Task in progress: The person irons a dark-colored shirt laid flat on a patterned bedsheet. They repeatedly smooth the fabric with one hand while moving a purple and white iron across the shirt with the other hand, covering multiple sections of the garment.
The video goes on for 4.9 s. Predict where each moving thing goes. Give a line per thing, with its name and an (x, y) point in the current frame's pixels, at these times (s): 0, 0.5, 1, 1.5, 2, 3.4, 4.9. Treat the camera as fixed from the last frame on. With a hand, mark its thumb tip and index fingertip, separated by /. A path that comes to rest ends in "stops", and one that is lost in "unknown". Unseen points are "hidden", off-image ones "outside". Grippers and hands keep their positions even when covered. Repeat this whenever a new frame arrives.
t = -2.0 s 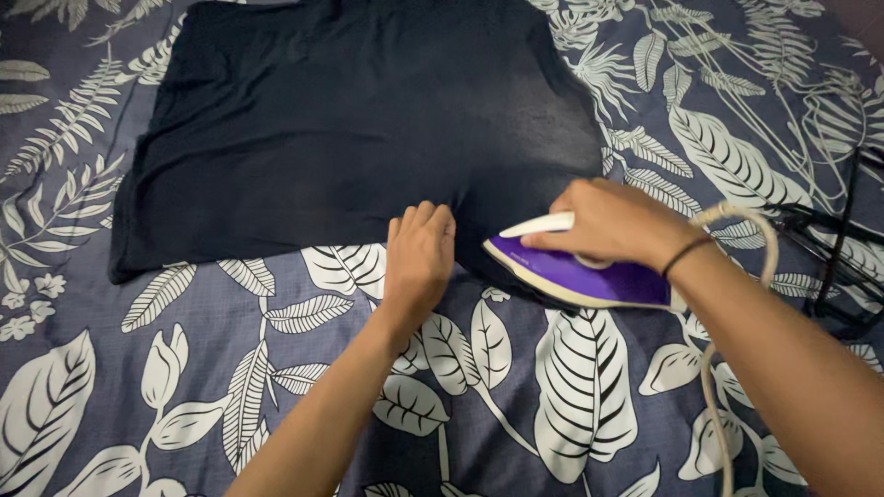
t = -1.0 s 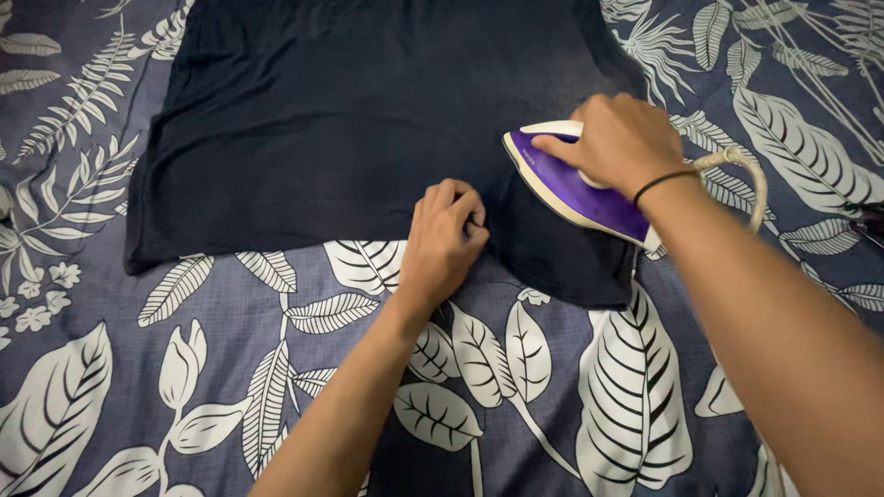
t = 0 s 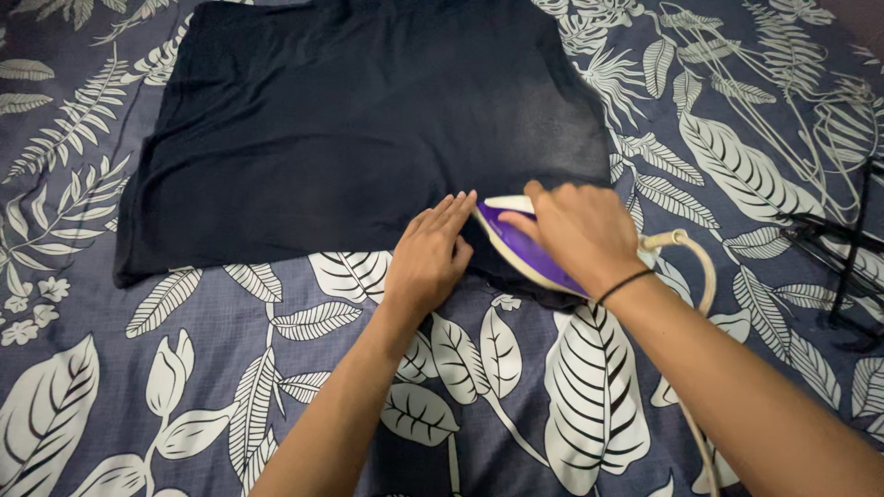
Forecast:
purple and white iron: (546, 248) (602, 185) (725, 67) (714, 85) (697, 106) stops
dark navy T-shirt: (384, 135) (384, 135) (384, 135) (384, 135) (384, 135) (373, 148) (374, 191)
left hand: (459, 239)/(466, 191) (459, 238)/(469, 199) (463, 239)/(472, 201) (466, 238)/(474, 202) (458, 229)/(466, 191) (117, 265)/(117, 268) (143, 203)/(148, 170)
right hand: (501, 218)/(538, 200) (566, 146)/(606, 140) (756, 59)/(791, 56) (727, 102)/(763, 88) (474, 209)/(477, 162) (575, 292)/(594, 302) (585, 167)/(581, 151)

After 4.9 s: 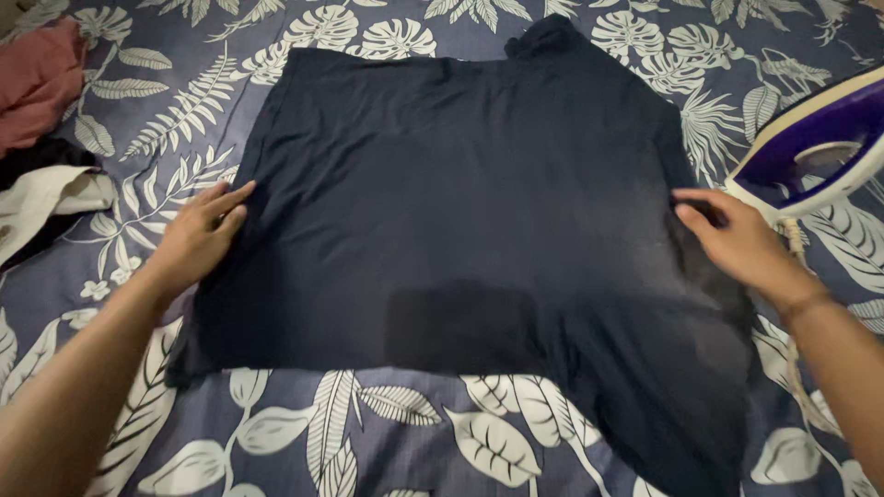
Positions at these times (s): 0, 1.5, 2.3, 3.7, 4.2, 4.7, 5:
purple and white iron: (815, 155) (815, 155) (815, 155) (693, 254) (679, 214) (692, 222) (704, 263)
dark navy T-shirt: (463, 221) (460, 216) (457, 204) stops
left hand: (246, 210)/(253, 180) (242, 172)/(246, 157) (520, 311)/(533, 277) (585, 250)/(576, 199) stops
right hand: (678, 212)/(675, 194) (573, 237)/(580, 188) (685, 225)/(706, 189) (636, 219)/(687, 220) (641, 177)/(683, 172) (647, 178)/(700, 177) (651, 221)/(694, 228)

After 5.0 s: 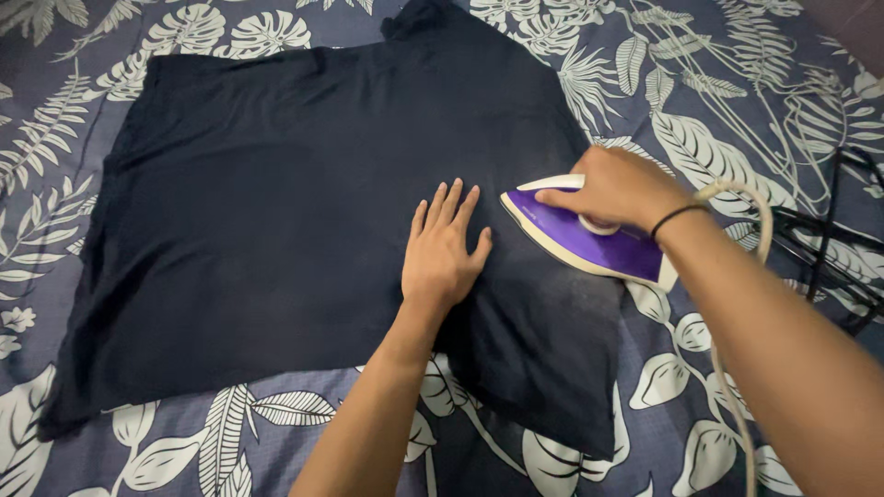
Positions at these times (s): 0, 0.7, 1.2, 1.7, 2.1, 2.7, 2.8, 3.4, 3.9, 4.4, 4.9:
purple and white iron: (590, 232) (578, 179) (581, 209) (571, 212) (575, 166) (582, 228) (582, 228) (576, 191) (563, 209) (491, 227) (360, 261)
left hand: (488, 231)/(471, 186) (488, 231)/(474, 188) (475, 230)/(466, 188) (471, 222)/(462, 175) (470, 219)/(459, 174) (466, 223)/(453, 176) (466, 223)/(453, 176) (465, 227)/(451, 179) (344, 224)/(330, 173) (215, 246)/(188, 194) (117, 250)/(75, 203)
right hand: (542, 200)/(581, 201) (552, 141)/(592, 139) (536, 182)/(571, 177) (538, 184)/(575, 175) (548, 125)/(588, 126) (542, 202)/(575, 193) (541, 202)/(577, 191) (547, 149)/(591, 151) (525, 182)/(558, 175) (454, 206)/(490, 197) (333, 242)/(373, 228)

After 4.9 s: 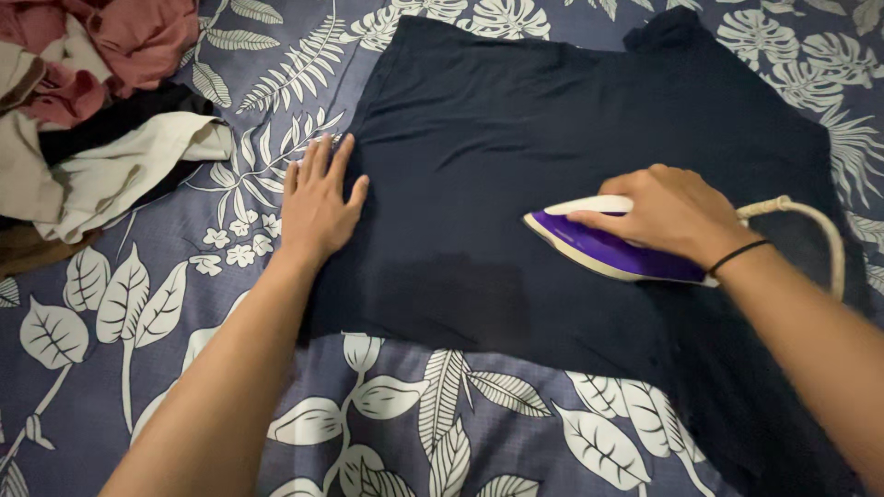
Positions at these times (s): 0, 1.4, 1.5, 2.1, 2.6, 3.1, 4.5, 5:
purple and white iron: (622, 243) (570, 218) (565, 228) (534, 167) (524, 217) (496, 200) (439, 175) (538, 215)
left hand: (365, 181)/(345, 132) (433, 186)/(425, 140) (410, 188)/(399, 140) (374, 187)/(364, 143) (369, 191)/(360, 148) (372, 191)/(357, 148) (367, 201)/(365, 162) (337, 209)/(340, 167)
right hand: (574, 217)/(603, 212) (523, 191)/(556, 193) (520, 202)/(553, 210) (496, 131)/(539, 121) (476, 193)/(512, 195) (459, 176)/(494, 157) (395, 144)/(435, 134) (485, 201)/(520, 194)

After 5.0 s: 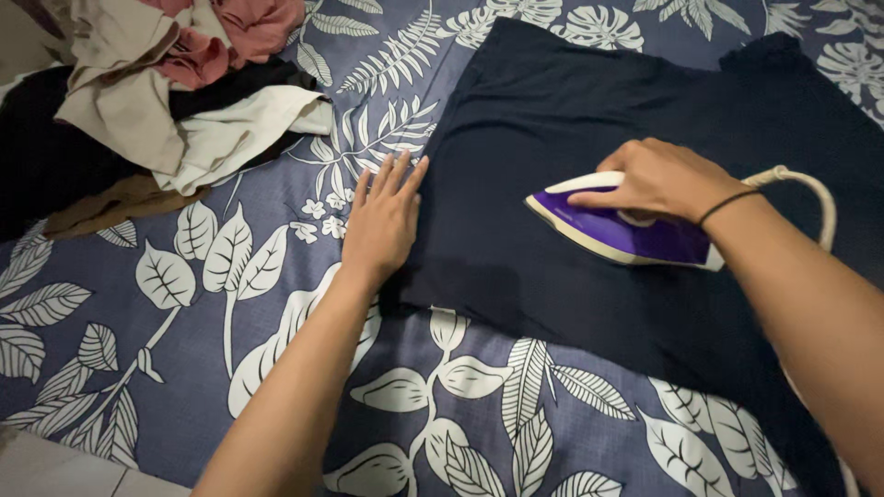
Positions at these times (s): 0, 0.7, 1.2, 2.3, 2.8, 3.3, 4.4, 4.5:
purple and white iron: (624, 224) (519, 266) (596, 295) (618, 227) (625, 254) (607, 204) (613, 207) (613, 196)
left hand: (415, 198)/(423, 157) (409, 197)/(426, 166) (497, 201)/(506, 167) (516, 215)/(513, 168) (505, 157)/(514, 125) (468, 83)/(473, 70) (541, 173)/(539, 131) (543, 173)/(539, 132)
right hand: (570, 204)/(604, 200) (467, 253)/(504, 230) (549, 274)/(596, 259) (576, 190)/(622, 193) (589, 221)/(623, 210) (579, 174)/(619, 165) (579, 169)/(613, 155) (579, 162)/(614, 145)

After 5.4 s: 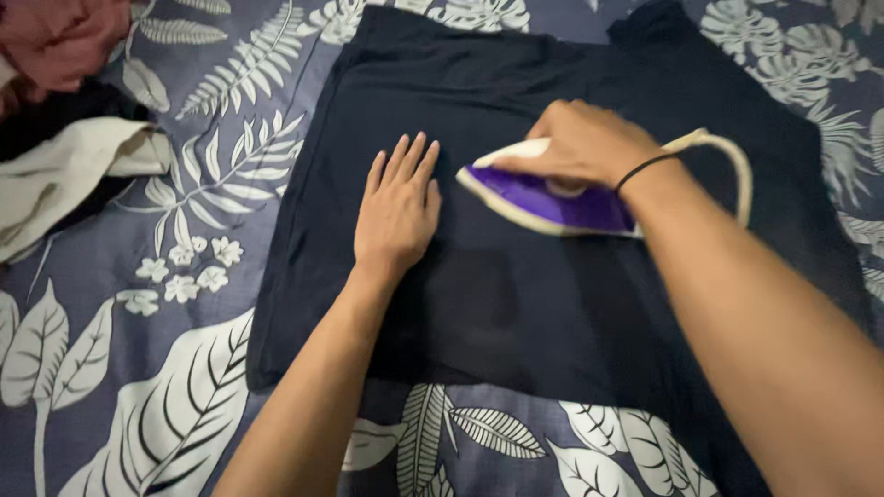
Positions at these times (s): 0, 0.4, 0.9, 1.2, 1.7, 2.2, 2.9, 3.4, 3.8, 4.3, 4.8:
purple and white iron: (552, 193) (526, 213) (616, 249) (622, 315) (610, 237) (620, 191) (643, 296) (497, 311) (648, 306) (691, 337) (706, 256)
left hand: (433, 187)/(431, 143) (430, 177)/(430, 127) (444, 186)/(441, 146) (476, 199)/(483, 159) (517, 216)/(515, 169) (515, 214)/(511, 167) (339, 254)/(317, 203) (343, 250)/(323, 201) (336, 243)/(322, 202) (539, 227)/(540, 184) (600, 247)/(593, 197)
right hand: (499, 173)/(539, 170) (466, 195)/(505, 180) (561, 229)/(600, 224) (561, 297)/(596, 274) (567, 204)/(612, 188) (578, 148)/(624, 146) (575, 276)/(615, 266) (429, 300)/(474, 267) (579, 289)/(616, 259) (637, 310)/(676, 284) (662, 220)/(709, 207)

